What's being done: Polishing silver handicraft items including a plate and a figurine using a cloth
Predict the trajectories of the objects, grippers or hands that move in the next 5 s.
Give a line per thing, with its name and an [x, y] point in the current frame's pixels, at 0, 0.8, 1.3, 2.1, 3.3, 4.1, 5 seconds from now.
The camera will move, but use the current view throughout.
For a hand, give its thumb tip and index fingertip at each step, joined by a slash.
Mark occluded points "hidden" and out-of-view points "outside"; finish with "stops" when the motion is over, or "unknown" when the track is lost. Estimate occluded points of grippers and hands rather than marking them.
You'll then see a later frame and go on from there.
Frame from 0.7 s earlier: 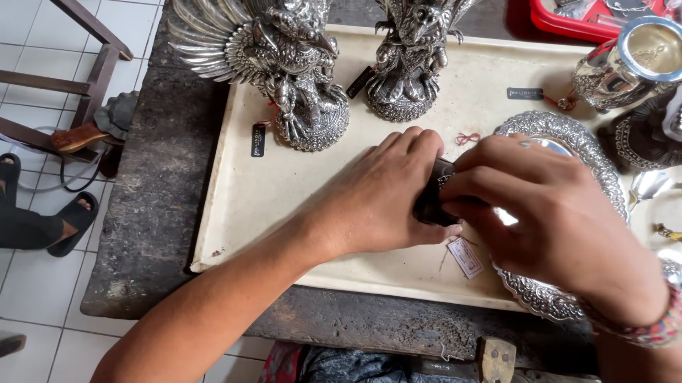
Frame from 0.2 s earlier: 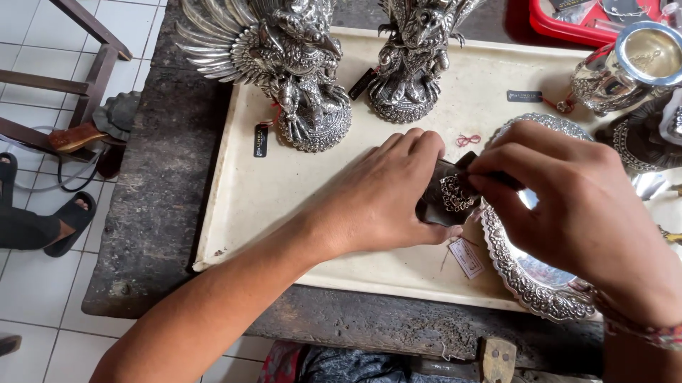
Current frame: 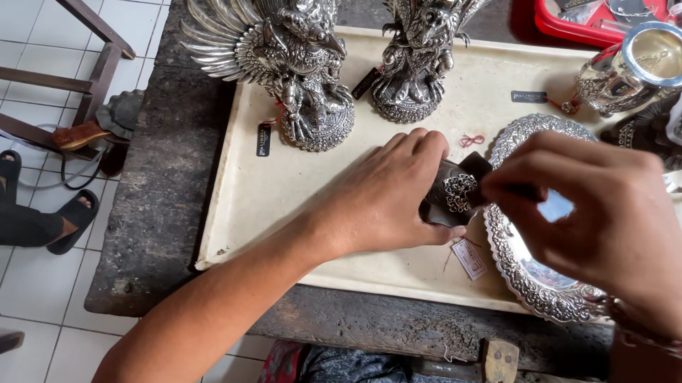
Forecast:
small dark maroon polishing cloth: [501, 194] [485, 172] [501, 185] [487, 216] [477, 176] hidden [452, 201]
right hand: [484, 179]/[487, 191] [463, 166]/[468, 166] [475, 181]/[477, 185] [481, 212]/[474, 216] [470, 172]/[458, 175] [481, 201]/[470, 207] [473, 187]/[450, 183]

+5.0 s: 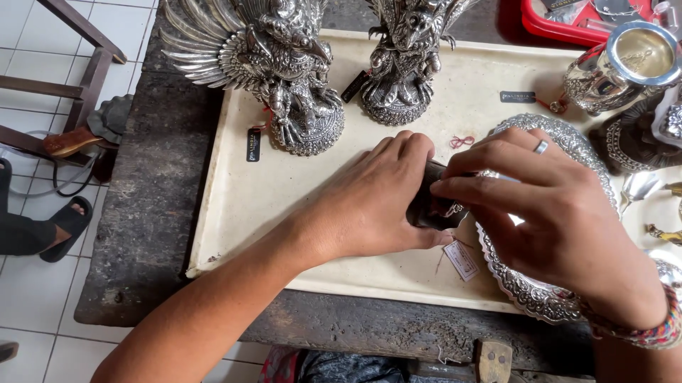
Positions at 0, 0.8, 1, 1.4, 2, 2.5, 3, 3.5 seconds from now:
dark ornament with silver filigree top: [435, 203] [442, 198] [436, 204] [436, 202] [434, 201] [445, 196] [443, 195] [440, 186]
small dark maroon polishing cloth: [440, 204] [452, 171] [428, 181] [439, 182] [427, 206] [469, 223] [487, 194] [462, 194]
left hand: [451, 243]/[424, 174] [454, 246]/[427, 176] [454, 245]/[423, 177] [456, 246]/[424, 177] [454, 244]/[423, 176] [452, 244]/[426, 176] [441, 257]/[425, 179] [463, 260]/[430, 153]
right hand: [460, 190]/[437, 187] [459, 187]/[448, 178] [459, 202]/[432, 187] [460, 214]/[435, 195] [467, 186]/[429, 190] [488, 238]/[466, 237] [496, 191]/[480, 195] [475, 190]/[464, 192]

